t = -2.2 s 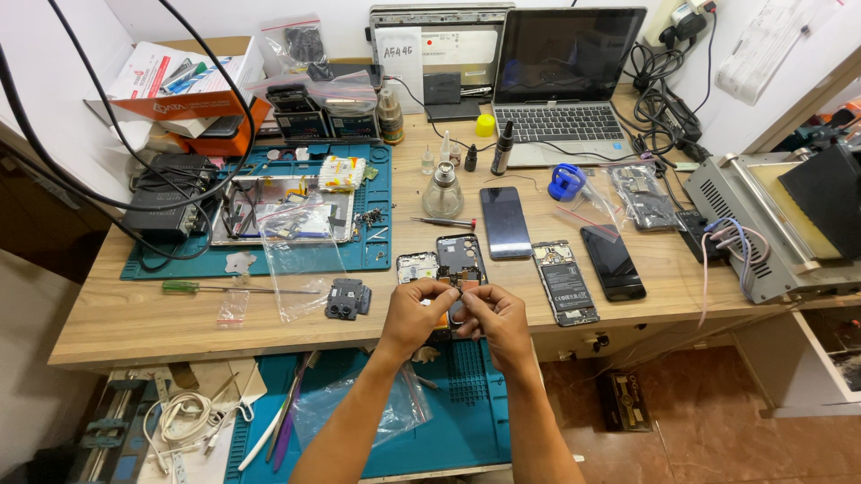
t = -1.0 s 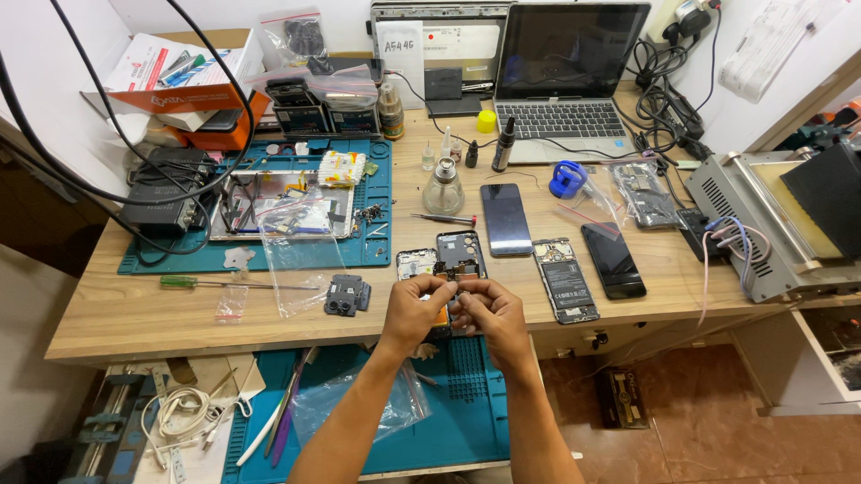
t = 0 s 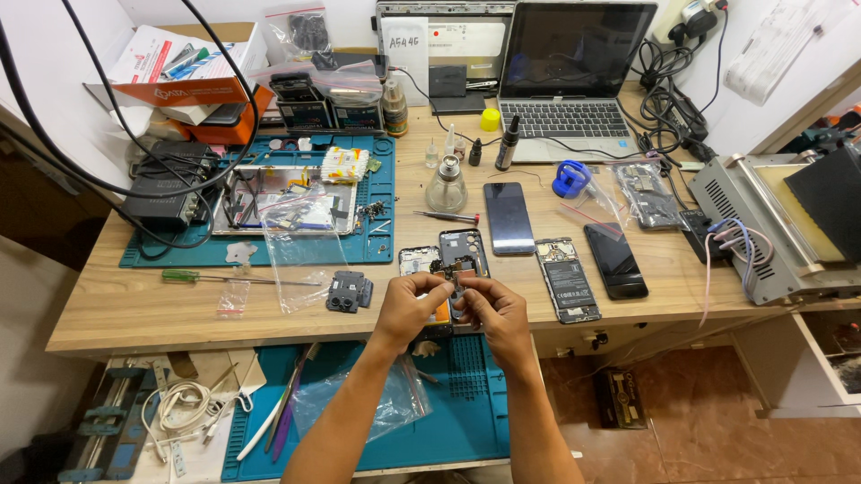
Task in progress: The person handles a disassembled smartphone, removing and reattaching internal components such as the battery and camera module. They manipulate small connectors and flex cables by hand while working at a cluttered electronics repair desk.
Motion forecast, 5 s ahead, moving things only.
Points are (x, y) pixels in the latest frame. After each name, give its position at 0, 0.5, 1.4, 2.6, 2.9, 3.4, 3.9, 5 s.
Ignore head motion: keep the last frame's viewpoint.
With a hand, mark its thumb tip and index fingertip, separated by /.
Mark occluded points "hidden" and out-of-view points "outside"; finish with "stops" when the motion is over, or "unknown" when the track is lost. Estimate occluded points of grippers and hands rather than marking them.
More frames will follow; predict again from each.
phone motherboard with copper shielding: (451, 273) (446, 278) (426, 291) (424, 297) (421, 294) (423, 298) (423, 292) (413, 299)
small black camera module: hidden (478, 281) (468, 288) (462, 293) (459, 293) (453, 299) stops
left hand: (451, 286)/(456, 286) (440, 292)/(447, 281) (421, 303)/(417, 264) (418, 308)/(414, 277) (401, 298)/(409, 281) (401, 299)/(411, 288) (406, 303)/(413, 297) (420, 308)/(401, 276)
right hand: (468, 290)/(461, 279) (487, 284)/(483, 273) (476, 290)/(478, 279) (468, 295)/(469, 283) (467, 297)/(467, 285) (461, 300)/(460, 288) (457, 300)/(457, 287) (453, 300)/(454, 288)

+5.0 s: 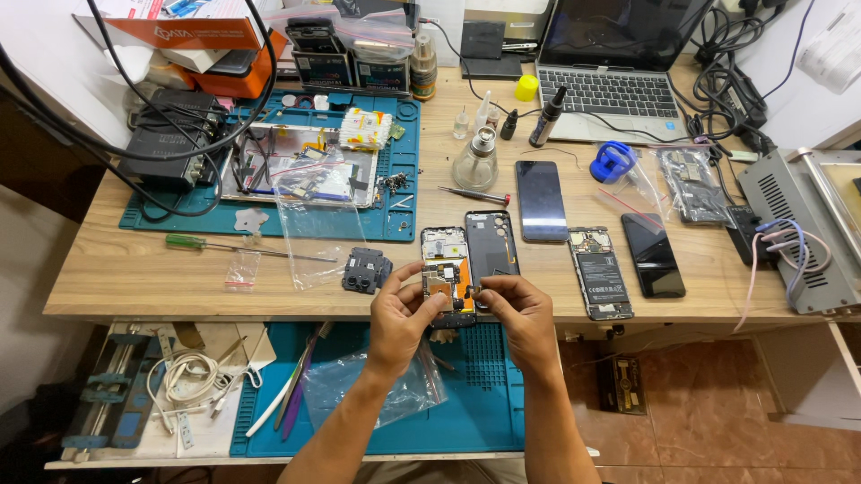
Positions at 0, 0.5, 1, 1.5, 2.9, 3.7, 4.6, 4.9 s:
small black camera module: (475, 292) (471, 291) (471, 293) (471, 293) (452, 303) (449, 302) (463, 296) (468, 298)
left hand: (446, 298)/(426, 260) (446, 297)/(426, 260) (444, 298)/(424, 261) (446, 298)/(430, 261) (428, 284)/(431, 277) (438, 302)/(435, 269) (435, 296)/(441, 280) (438, 299)/(447, 286)
right hand: (482, 291)/(483, 277) (481, 290)/(481, 276) (478, 291)/(478, 277) (477, 291)/(476, 278) (457, 308)/(455, 298) (452, 307)/(450, 297) (469, 289)/(465, 303) (478, 288)/(475, 309)

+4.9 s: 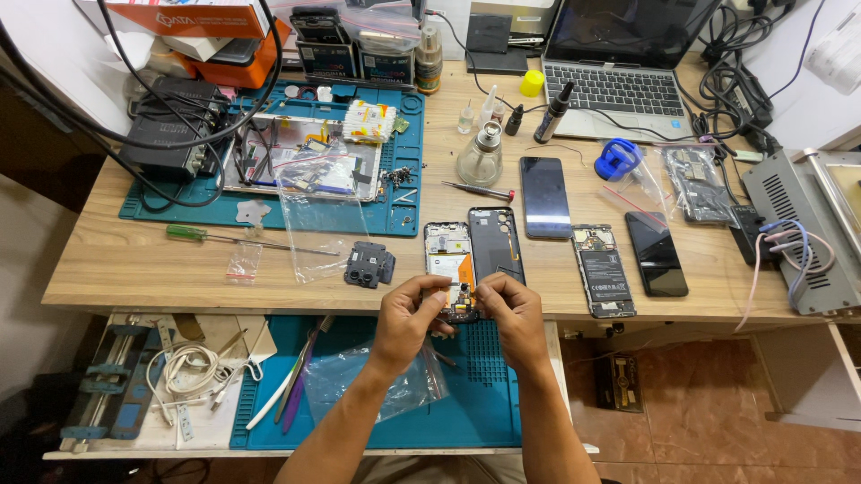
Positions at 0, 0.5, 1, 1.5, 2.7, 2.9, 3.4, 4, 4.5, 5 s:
small black camera module: (472, 294) (466, 300) (462, 302) (458, 303) (464, 310) (461, 310) (462, 308) (457, 304) stops
left hand: (443, 295)/(452, 281) (451, 295)/(457, 295) (451, 290)/(454, 296) (448, 296)/(457, 286) (461, 317)/(464, 310) (461, 313)/(465, 307) (459, 306)/(465, 297) (457, 303)/(460, 307) (443, 293)/(453, 299) (444, 292)/(456, 298)
right hand: (482, 284)/(479, 306) (470, 296)/(468, 306) (455, 306)/(455, 302) (465, 304)/(464, 305) (474, 309)/(472, 317) (468, 313)/(466, 317) (468, 314)/(465, 320) (461, 311)/(459, 314) (463, 303)/(457, 309) (460, 303)/(456, 308)

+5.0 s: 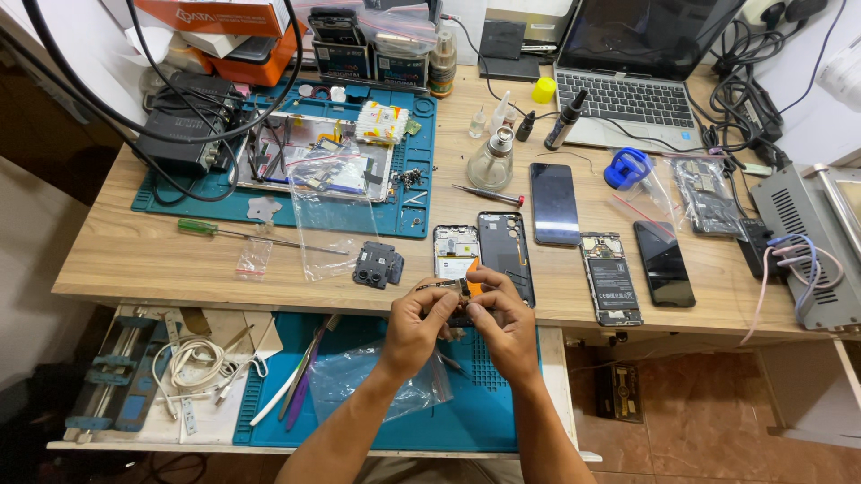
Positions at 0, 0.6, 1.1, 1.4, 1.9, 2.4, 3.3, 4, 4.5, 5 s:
left hand: (454, 294)/(465, 300) (459, 303)/(461, 301) (459, 302)/(460, 301) (456, 302)/(460, 300) (464, 313)/(467, 311) (471, 314)/(473, 308) (470, 318)/(472, 316) (459, 313)/(468, 309) (461, 306)/(465, 306) (465, 305)/(465, 301)

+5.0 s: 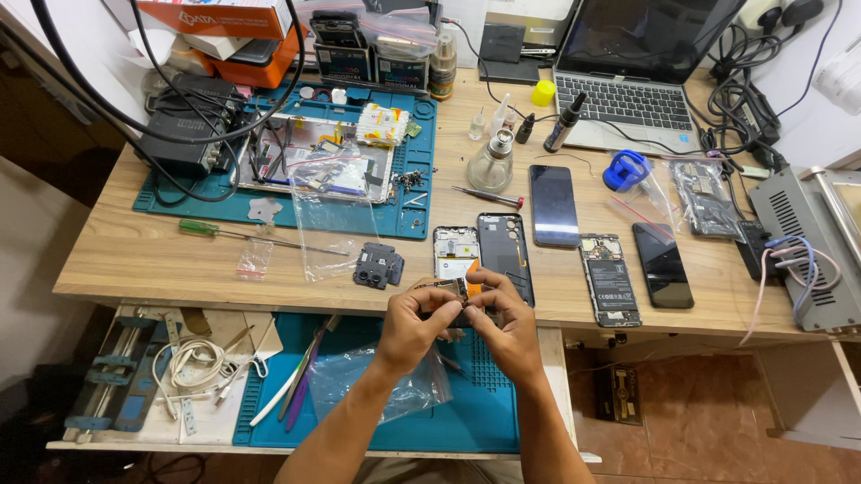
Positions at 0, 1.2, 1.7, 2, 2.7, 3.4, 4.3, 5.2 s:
left hand: (466, 305)/(465, 301) (463, 313)/(464, 314) (461, 312)/(463, 308) (465, 317)/(465, 318) (464, 321)/(465, 325) (465, 320)/(465, 319) (441, 301)/(439, 250) (436, 289)/(443, 265)
right hand: (467, 308)/(466, 309) (463, 319)/(465, 323) (473, 307)/(466, 310) (469, 312)/(465, 315) (471, 310)/(465, 313) (474, 308)/(468, 311) (473, 303)/(468, 288) (461, 307)/(460, 293)

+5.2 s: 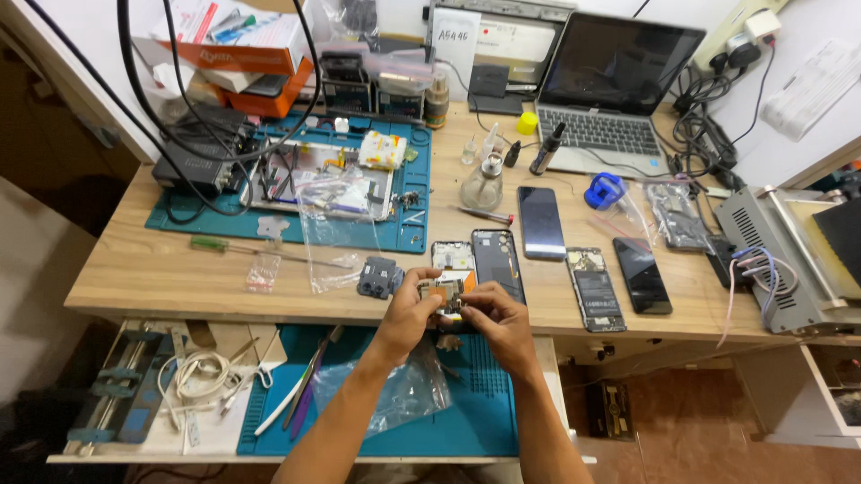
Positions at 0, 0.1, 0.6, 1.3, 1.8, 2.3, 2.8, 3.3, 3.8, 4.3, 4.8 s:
phone motherboard with copper shielding: (441, 293) (443, 294) (459, 288) (451, 284) (462, 281) (458, 286) (454, 286) (456, 286) (451, 288) (451, 291) (453, 295)
small black camera module: (456, 304) (455, 303) (469, 299) (462, 295) (472, 291) (469, 295) (465, 296) (468, 297) (466, 297) (467, 301) (469, 304)
left hand: (436, 295)/(442, 273) (438, 293)/(448, 274) (456, 285)/(468, 272) (452, 281)/(456, 267) (461, 280)/(465, 264) (453, 284)/(459, 270) (451, 291)/(457, 266) (460, 294)/(464, 263) (462, 299)/(459, 268) (461, 300)/(457, 271) (463, 303)/(459, 276)
right hand: (461, 310)/(459, 297) (460, 311)/(459, 297) (475, 304)/(474, 289) (467, 300)/(468, 285) (476, 299)/(478, 283) (474, 302)/(476, 286) (470, 304)/(472, 286) (471, 302)/(472, 286) (467, 303)/(469, 287) (478, 303)/(482, 272) (481, 298)/(478, 275)

